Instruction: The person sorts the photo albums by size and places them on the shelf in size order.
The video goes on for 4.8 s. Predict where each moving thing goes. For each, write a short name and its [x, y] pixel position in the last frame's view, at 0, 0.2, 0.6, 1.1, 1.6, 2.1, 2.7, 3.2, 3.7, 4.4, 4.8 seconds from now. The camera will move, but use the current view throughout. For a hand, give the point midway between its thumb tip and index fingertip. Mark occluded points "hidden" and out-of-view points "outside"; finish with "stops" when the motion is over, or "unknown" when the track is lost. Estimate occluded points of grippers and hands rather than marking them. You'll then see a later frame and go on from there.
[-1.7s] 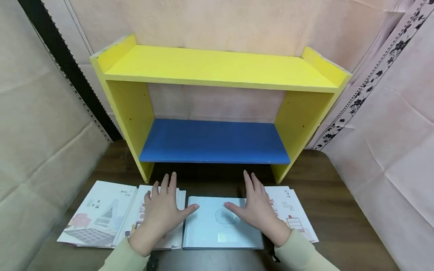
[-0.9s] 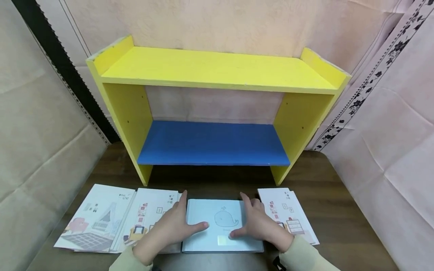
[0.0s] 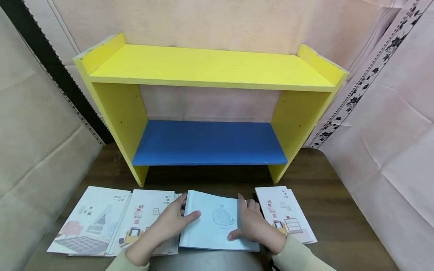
stack of light blue whale albums: [218, 221] [219, 220] [214, 215] [212, 209] [208, 203] [206, 198] [209, 192] [220, 171] [228, 128] [229, 112] [228, 92]
left hand: [193, 202] [198, 200] [190, 194] [187, 191] [179, 189] [171, 185] [170, 181] [186, 183] [182, 148] [181, 133] [178, 113]
right hand: [231, 215] [231, 215] [232, 205] [239, 193] [239, 193] [238, 193] [240, 187] [255, 169] [270, 138] [265, 133] [273, 109]

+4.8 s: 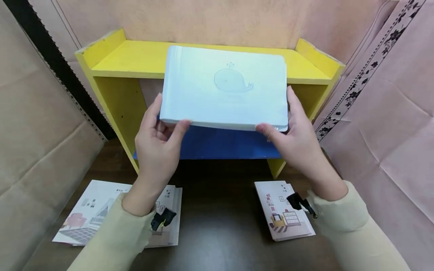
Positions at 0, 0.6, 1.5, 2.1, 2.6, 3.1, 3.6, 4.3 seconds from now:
stack of light blue whale albums: [225, 87] [219, 65] [217, 58] stops
left hand: [175, 105] [173, 69] [172, 69] [200, 165] [234, 191] [253, 201] [264, 213] [262, 213]
right hand: [267, 102] [257, 77] [267, 71] [262, 155] [279, 184] [286, 192] [292, 197] [290, 195]

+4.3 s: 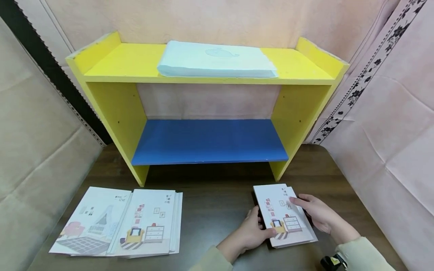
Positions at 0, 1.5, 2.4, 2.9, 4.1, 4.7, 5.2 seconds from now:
stack of small white albums with armchair cover: [284, 215] [270, 208] [250, 193] [234, 183] [198, 165] [166, 157] [157, 147]
left hand: [266, 218] [252, 209] [228, 187] [214, 178] [180, 172] [149, 171] [141, 165]
right hand: [294, 198] [282, 189] [265, 177] [251, 191] [217, 184] [183, 174] [173, 165]

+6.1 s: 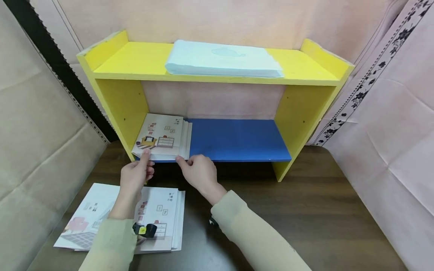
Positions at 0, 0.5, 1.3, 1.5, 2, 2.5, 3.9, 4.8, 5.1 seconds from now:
stack of white albums with armchair cover: [153, 219] [153, 219] [153, 219] [153, 219] [152, 219] [153, 219] [181, 208] [202, 193] [203, 187]
left hand: [148, 158] [154, 167] [152, 194] [148, 196] [145, 201] [145, 202] [163, 194] [192, 193] [191, 187]
right hand: [181, 166] [183, 178] [183, 199] [182, 202] [182, 206] [180, 208] [198, 192] [219, 181] [217, 191]

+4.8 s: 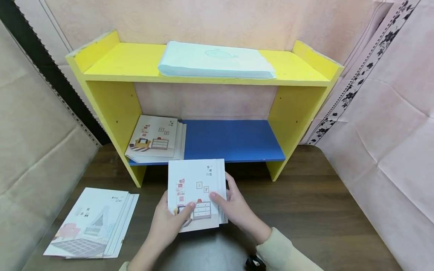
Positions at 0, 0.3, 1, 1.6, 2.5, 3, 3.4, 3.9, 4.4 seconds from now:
stack of white albums with armchair cover: [197, 194] [199, 188] [205, 174] [204, 168] [203, 152] [201, 147] [200, 143] [200, 139] [200, 139]
left hand: [187, 195] [186, 188] [190, 180] [190, 182] [189, 169] [188, 163] [188, 162] [189, 162] [173, 167]
right hand: [214, 182] [213, 192] [219, 191] [221, 184] [220, 171] [217, 166] [216, 165] [218, 162] [204, 175]

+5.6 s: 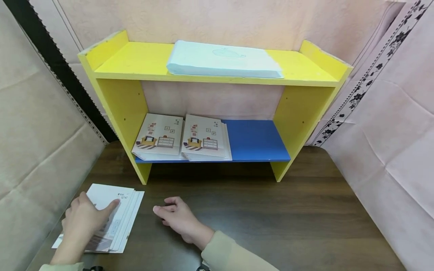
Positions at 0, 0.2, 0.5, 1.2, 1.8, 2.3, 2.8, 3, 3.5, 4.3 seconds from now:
stack of white albums with tower cover: [102, 218] [110, 218] [117, 219] [127, 219] [145, 216] [183, 208] [194, 208] [192, 210] [200, 204] [223, 182]
left hand: [98, 196] [102, 201] [106, 202] [114, 201] [131, 204] [166, 201] [173, 202] [178, 203] [185, 200] [211, 193]
right hand: [158, 205] [155, 206] [153, 208] [153, 211] [167, 209] [198, 198] [206, 199] [206, 198] [216, 195] [236, 179]

